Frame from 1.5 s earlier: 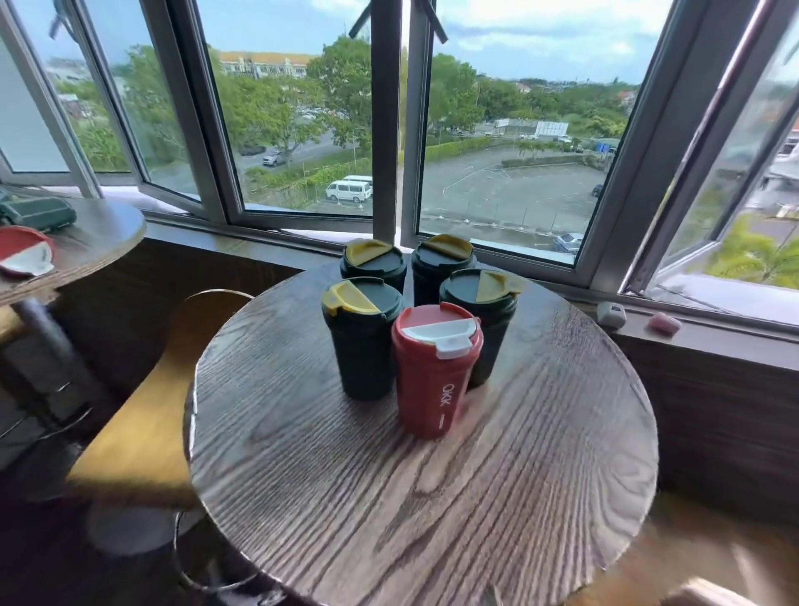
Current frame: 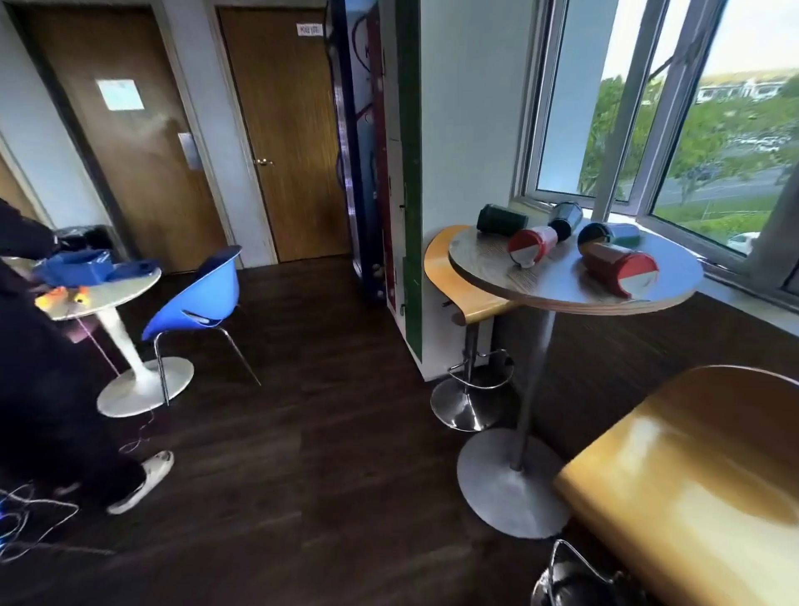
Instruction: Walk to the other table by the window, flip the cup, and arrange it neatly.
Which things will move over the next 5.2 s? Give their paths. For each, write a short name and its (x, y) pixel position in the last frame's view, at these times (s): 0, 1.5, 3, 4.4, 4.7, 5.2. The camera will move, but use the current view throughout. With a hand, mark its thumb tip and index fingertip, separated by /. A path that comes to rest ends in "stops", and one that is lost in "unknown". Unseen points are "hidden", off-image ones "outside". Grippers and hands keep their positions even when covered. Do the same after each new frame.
dark green cup with yellow lid flap: (502, 221) (502, 221) (502, 221) (515, 213) (526, 208) (536, 218)

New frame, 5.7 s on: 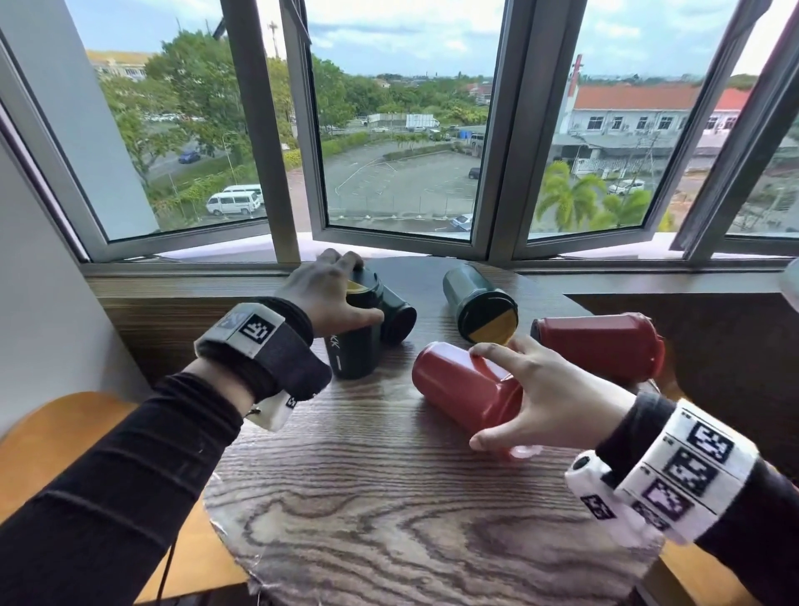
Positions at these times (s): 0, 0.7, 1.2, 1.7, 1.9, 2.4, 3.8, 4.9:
dark green cup with yellow lid flap: (353, 331) (356, 332) (355, 333) (353, 334) (350, 334) (351, 333) (352, 336) (324, 340)
red cup with white lid flap: (471, 392) (446, 345) (428, 349) stops
red cup with white lid flap: (599, 346) (599, 346) (599, 346) (599, 346) (593, 343) (596, 345) (543, 342) (547, 338)
left hand: (384, 313)/(361, 263) (385, 313)/(360, 267) (384, 313)/(360, 267) (384, 311)/(365, 262) (385, 312)/(364, 262) (386, 312)/(362, 265) (391, 295)/(364, 264) (391, 270)/(370, 267)
right hand: (469, 449)/(461, 345) (426, 354)/(444, 288) (414, 365)/(412, 294) (536, 355)/(545, 286) (587, 386)/(603, 313) (626, 391)/(601, 318) (547, 331)/(522, 277) (479, 308)/(449, 296)

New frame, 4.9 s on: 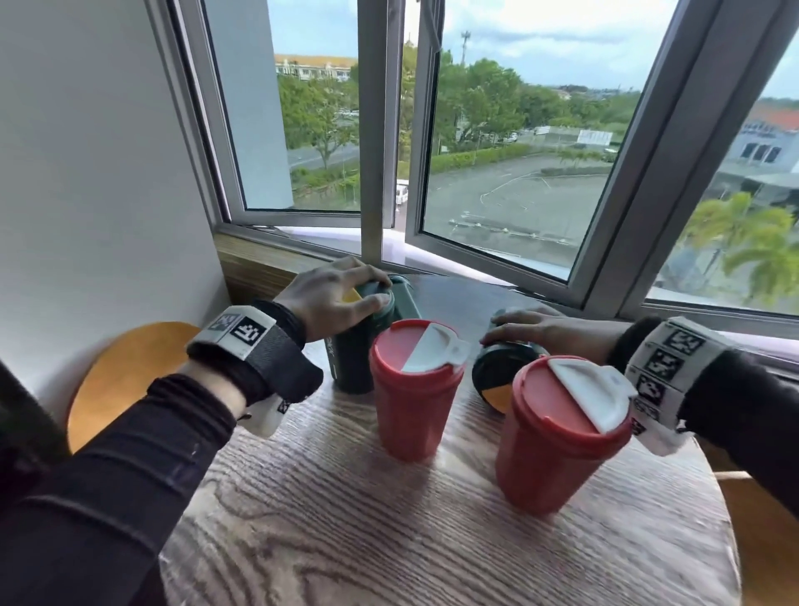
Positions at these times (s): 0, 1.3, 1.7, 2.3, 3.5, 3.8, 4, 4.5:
dark green cup with yellow lid flap: (356, 344) (346, 339) (345, 336) (340, 328) (337, 335) (338, 337) (338, 340) (334, 344)
dark green cup with yellow lid flap: (508, 362) (552, 319) (550, 318) (552, 326) stops
dark green cup with yellow lid flap: (403, 301) (403, 301) (403, 301) (407, 311) (434, 292) (451, 300) stops
right hand: (508, 366)/(480, 340) (565, 344)/(572, 285) (541, 292)/(559, 236) (391, 288)/(397, 257) (448, 293)/(454, 263) (476, 322)/(476, 291) (479, 313)/(478, 291) (539, 323)/(539, 313)

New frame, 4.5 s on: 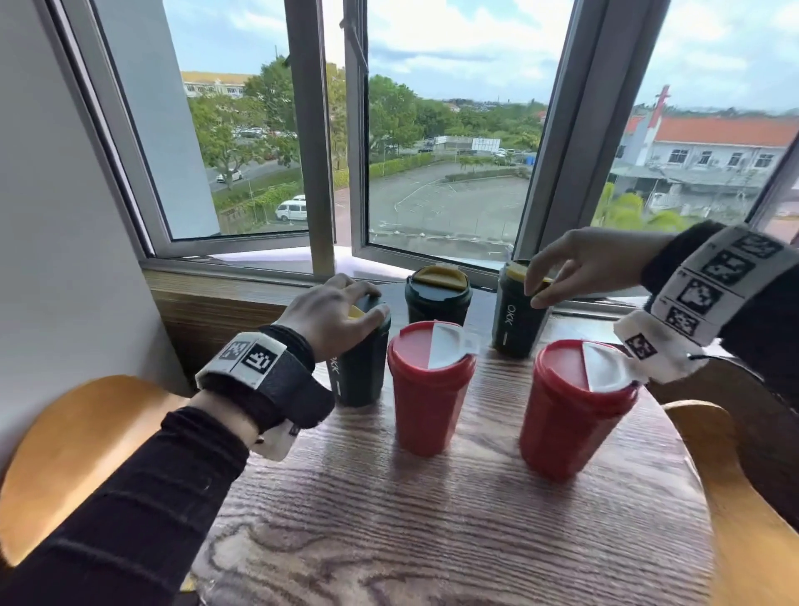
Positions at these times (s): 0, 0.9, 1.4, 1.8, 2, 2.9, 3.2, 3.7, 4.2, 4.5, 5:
red cup with white lid flap: (431, 386) (431, 386) (437, 392) (495, 425) (499, 423) (506, 441) (498, 444) (500, 445) (499, 445) (494, 444) (492, 440)
red cup with white lid flap: (577, 407) (572, 408) (575, 413) (576, 413) (577, 412) (573, 406) (562, 403) (553, 398) (554, 398) (551, 394) (547, 391)
left hand: (391, 307)/(381, 291) (405, 294)/(374, 278) (494, 387)/(427, 322) (546, 433)/(502, 345) (549, 439)/(502, 337) (556, 475)/(503, 363) (536, 471)/(501, 366) (538, 475)/(494, 352) (538, 476)/(500, 361) (533, 469)/(498, 363) (530, 467)/(492, 362)
right hand: (529, 307)/(525, 300) (561, 402)/(544, 340) (576, 412)/(545, 331) (590, 413)/(551, 330) (589, 418)/(557, 330) (577, 438)/(571, 341) (564, 430)/(559, 337) (556, 419)/(549, 337) (553, 422)/(546, 333) (551, 418)/(541, 330) (547, 413)/(536, 325)

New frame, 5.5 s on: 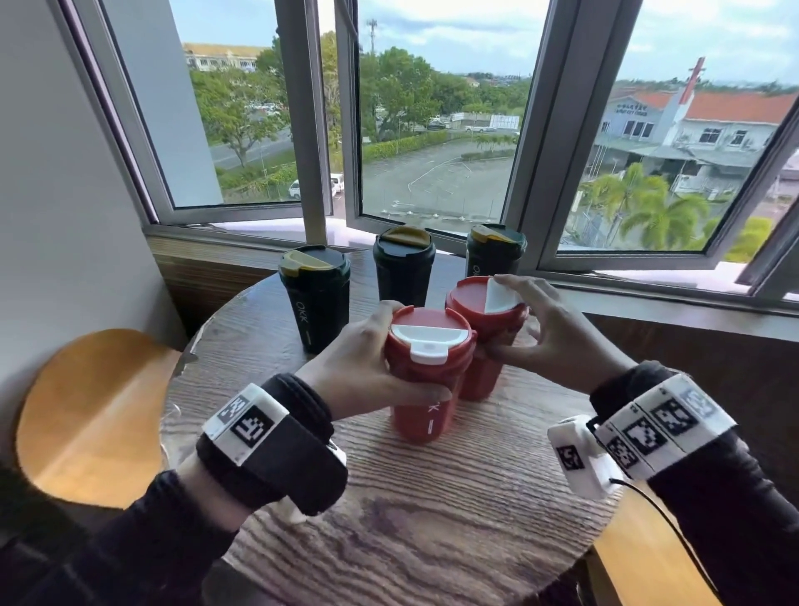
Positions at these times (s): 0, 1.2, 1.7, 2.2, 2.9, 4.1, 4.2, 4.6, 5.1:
dark green cup with yellow lid flap: (317, 297) (309, 304) (329, 305) (365, 326) (361, 326) (353, 317) stops
red cup with white lid flap: (428, 372) (399, 370) (403, 369) (405, 368) stops
red cup with white lid flap: (484, 335) (487, 308) stops
left hand: (447, 394)/(418, 304) (341, 279)/(313, 244) (348, 311)/(342, 247) (375, 339)/(388, 268) (366, 344)/(390, 270) (413, 267)/(425, 230) (418, 263)/(418, 231) (412, 263)/(422, 234) (407, 269)/(418, 235)
right hand: (478, 354)/(492, 277) (396, 375)/(409, 316) (399, 376)/(412, 316) (401, 374)/(414, 315) (399, 386)/(413, 315) stops

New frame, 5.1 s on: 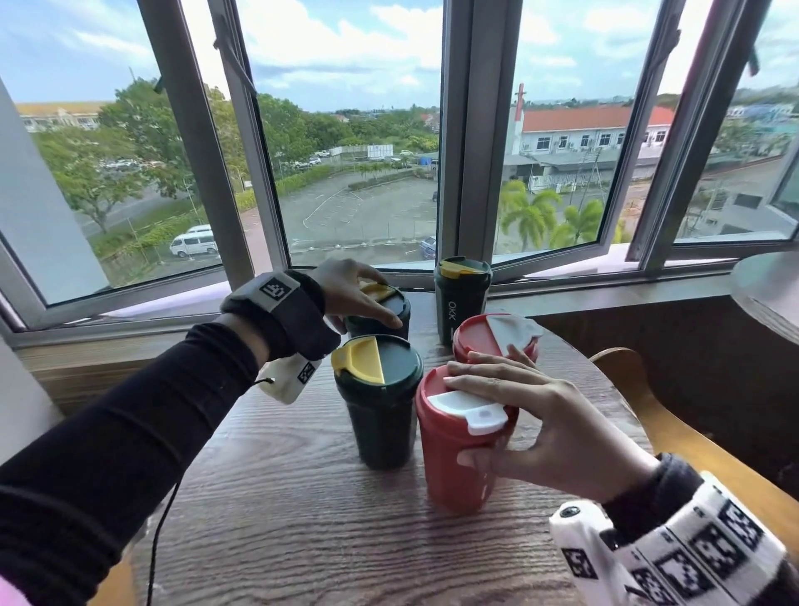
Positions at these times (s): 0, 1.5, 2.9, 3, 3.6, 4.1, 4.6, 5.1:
dark green cup with yellow lid flap: (378, 400) (365, 410) (361, 409) stops
red cup with white lid flap: (464, 436) (467, 441) (465, 438) (464, 437) (464, 439) (457, 448) (431, 469) (432, 466)
dark green cup with yellow lid flap: (380, 312) (378, 320) (364, 319) stops
left hand: (400, 326)/(393, 285) (390, 413)/(352, 345) (353, 298)/(353, 292) (354, 297)/(352, 291) (387, 401)/(349, 361) (388, 406)/(359, 357) (384, 410)/(361, 355) (383, 410)/(363, 348)
right hand: (459, 459)/(443, 376) (464, 465)/(444, 379) (461, 464)/(443, 380) (461, 464)/(443, 380) (464, 472)/(443, 386) (452, 485)/(445, 391) (431, 513)/(412, 413) (428, 503)/(413, 410)

